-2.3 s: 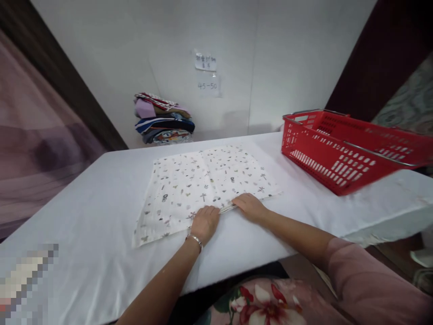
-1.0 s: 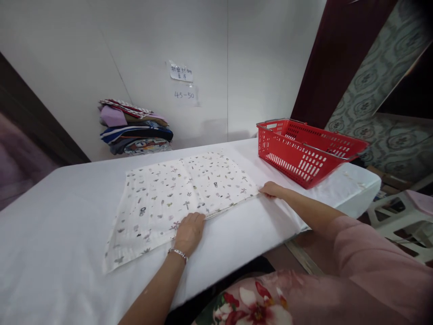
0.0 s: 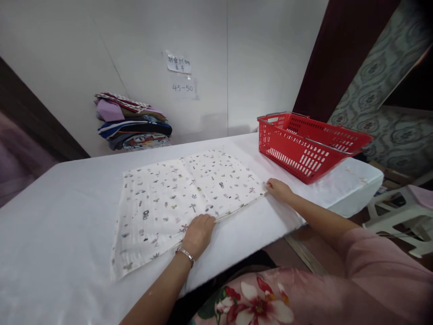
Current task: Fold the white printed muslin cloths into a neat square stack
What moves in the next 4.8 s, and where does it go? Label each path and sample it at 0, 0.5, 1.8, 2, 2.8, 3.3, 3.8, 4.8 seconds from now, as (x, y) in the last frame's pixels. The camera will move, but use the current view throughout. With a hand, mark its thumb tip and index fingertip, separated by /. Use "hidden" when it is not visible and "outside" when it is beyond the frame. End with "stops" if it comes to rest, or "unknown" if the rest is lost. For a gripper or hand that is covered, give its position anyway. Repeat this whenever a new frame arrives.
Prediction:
right hand: (268, 188)/(267, 186) (257, 199)/(251, 198) (255, 196)/(256, 199) (255, 200)/(256, 202) (252, 200)/(250, 201) (248, 203)/(248, 206) (247, 207)/(245, 208) (267, 193)/(263, 193)

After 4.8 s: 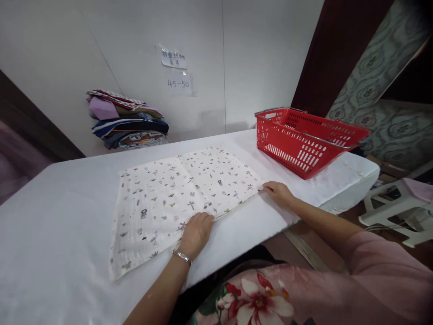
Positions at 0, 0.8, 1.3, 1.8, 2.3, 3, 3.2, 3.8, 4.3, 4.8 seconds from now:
white printed muslin cloth: (185, 191) (184, 192) (198, 190) (199, 187) (198, 190) (199, 191) (197, 191) (196, 193) stops
left hand: (213, 222)/(214, 222) (212, 222)/(213, 222) (224, 224)/(224, 225) (221, 226)/(222, 221) (166, 253)/(175, 239) (129, 265)/(130, 266) (135, 261)/(140, 259) (139, 270)/(139, 273) (138, 276)/(138, 280) (132, 272)/(136, 275)
right hand: (265, 189)/(261, 189) (266, 184)/(266, 185) (267, 182)/(265, 174) (235, 229)/(224, 216) (211, 238)/(197, 228) (154, 263)/(146, 264) (151, 263)/(142, 264) (137, 266)/(130, 261) (142, 271)/(132, 272) (142, 268)/(135, 275)

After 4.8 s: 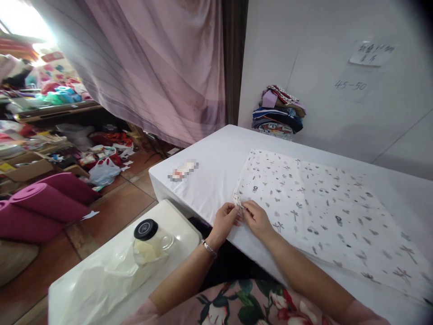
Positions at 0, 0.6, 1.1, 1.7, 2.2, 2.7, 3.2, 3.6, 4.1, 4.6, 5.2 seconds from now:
left hand: (241, 207)/(238, 210) (241, 207)/(239, 210) (240, 207)/(240, 211) (236, 208)/(235, 213) (238, 207)/(234, 214) (232, 207)/(231, 215) (229, 208)/(225, 215) (225, 206)/(220, 213) (227, 208)/(220, 208) (267, 234)/(267, 231) (265, 228)/(264, 230)
right hand: (244, 210)/(239, 209) (244, 211)/(240, 211) (243, 209)/(242, 214) (240, 210)/(237, 211) (238, 213)/(235, 213) (237, 219)/(231, 213) (295, 250)/(286, 237) (322, 266)/(311, 249) (317, 253)/(306, 245) (298, 246)/(292, 243) (301, 246)/(294, 246)

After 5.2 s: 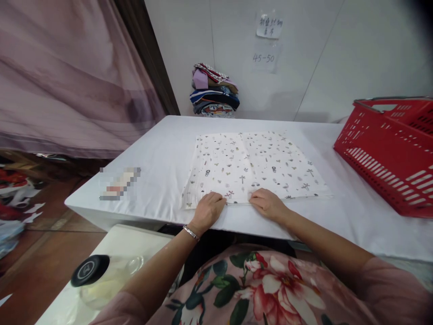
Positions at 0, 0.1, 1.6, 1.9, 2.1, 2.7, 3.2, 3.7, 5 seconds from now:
left hand: (224, 202)/(225, 204) (225, 204)/(225, 204) (230, 200)/(230, 200) (231, 200)/(232, 199) (232, 202)/(232, 200) (231, 201)/(233, 198) (227, 198)/(231, 197) (228, 203)/(231, 200) (226, 206)/(231, 202)

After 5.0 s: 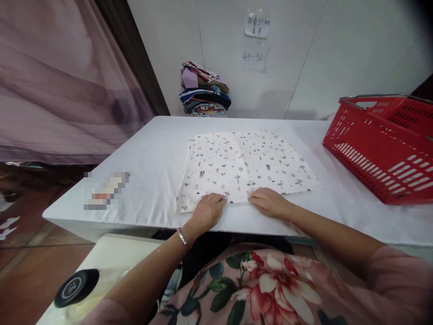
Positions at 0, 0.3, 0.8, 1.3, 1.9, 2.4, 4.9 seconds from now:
white printed muslin cloth: (244, 162) (243, 162) (243, 162) (243, 162) (243, 163) (244, 163) (238, 171)
left hand: (222, 207)/(228, 202) (219, 204)/(226, 200) (221, 204)/(223, 200) (218, 199)/(223, 196) (219, 204)/(224, 200) (214, 201)/(221, 198) unknown
right hand: (255, 203)/(249, 203) (256, 200)/(249, 201) (254, 201)/(249, 201) (253, 198)/(249, 199) (254, 201)/(249, 201) (255, 200)/(247, 200) (225, 141)/(230, 136)

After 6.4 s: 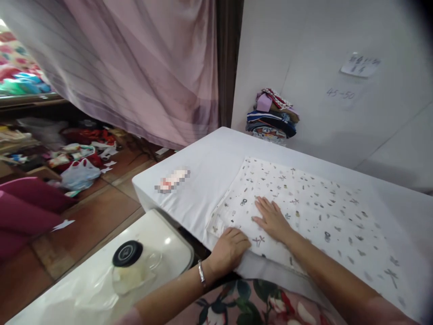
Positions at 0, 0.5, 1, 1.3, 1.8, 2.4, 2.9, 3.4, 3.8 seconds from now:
left hand: (246, 248)/(251, 249) (220, 239)/(222, 230) (208, 227)/(210, 227) (209, 227)/(210, 219) (212, 227)/(213, 222) stops
right hand: (256, 216)/(256, 200) (235, 228)/(231, 216) (219, 232)/(216, 230) (221, 226)/(217, 226) (220, 223)/(218, 225) (220, 227)/(214, 225) (217, 229)/(216, 228) (219, 227)/(218, 230) (217, 229)/(217, 234)

